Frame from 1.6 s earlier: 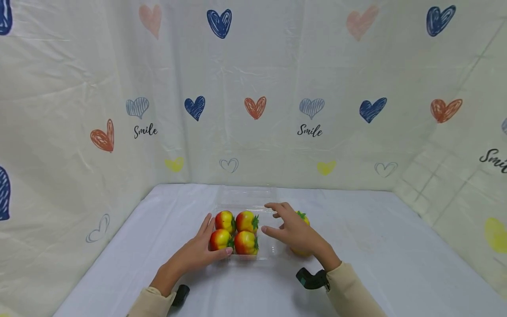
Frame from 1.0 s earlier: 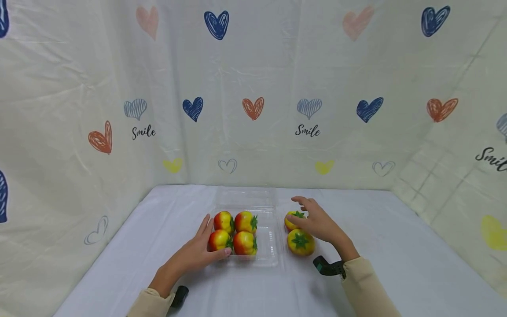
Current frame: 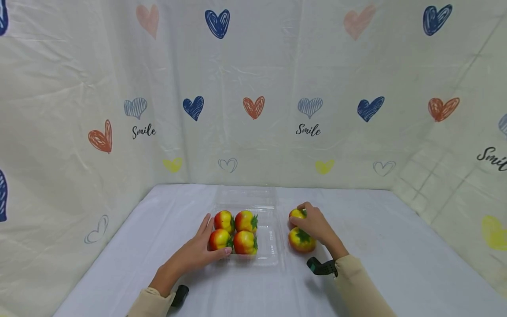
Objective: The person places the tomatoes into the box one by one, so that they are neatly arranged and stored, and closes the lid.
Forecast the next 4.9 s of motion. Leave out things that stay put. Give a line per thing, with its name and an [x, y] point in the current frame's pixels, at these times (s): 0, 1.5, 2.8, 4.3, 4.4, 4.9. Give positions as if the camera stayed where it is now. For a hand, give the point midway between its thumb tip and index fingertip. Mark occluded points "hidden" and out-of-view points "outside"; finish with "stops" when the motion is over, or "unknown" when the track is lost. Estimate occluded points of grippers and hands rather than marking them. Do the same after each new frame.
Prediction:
red-yellow tomato: [299, 219] [279, 211] [267, 223] stops
right hand: [302, 216] [283, 205] [273, 221] [273, 215] [275, 215] [290, 213]

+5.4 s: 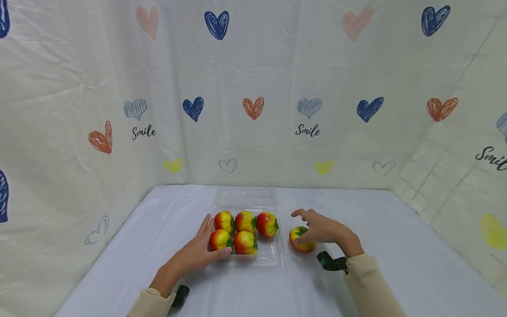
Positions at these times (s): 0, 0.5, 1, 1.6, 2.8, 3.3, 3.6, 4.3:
red-yellow tomato: [303, 240] [300, 238] [292, 221] [273, 231] [269, 243] stops
clear plastic box lid: [246, 196] [246, 196] [246, 196] [246, 196] [246, 196] [246, 196] [247, 197] [249, 183]
right hand: [300, 231] [302, 242] [296, 220] [279, 230] [279, 225] [284, 211] stops

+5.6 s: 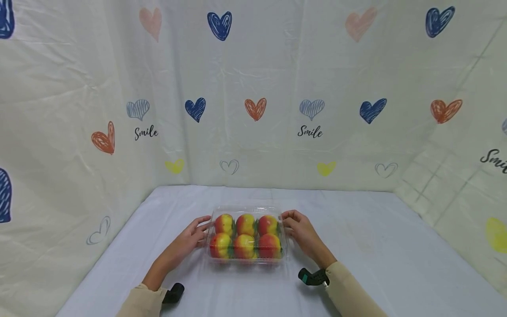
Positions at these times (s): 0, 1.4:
left hand: [215, 224] [217, 242]
right hand: [289, 219] [294, 232]

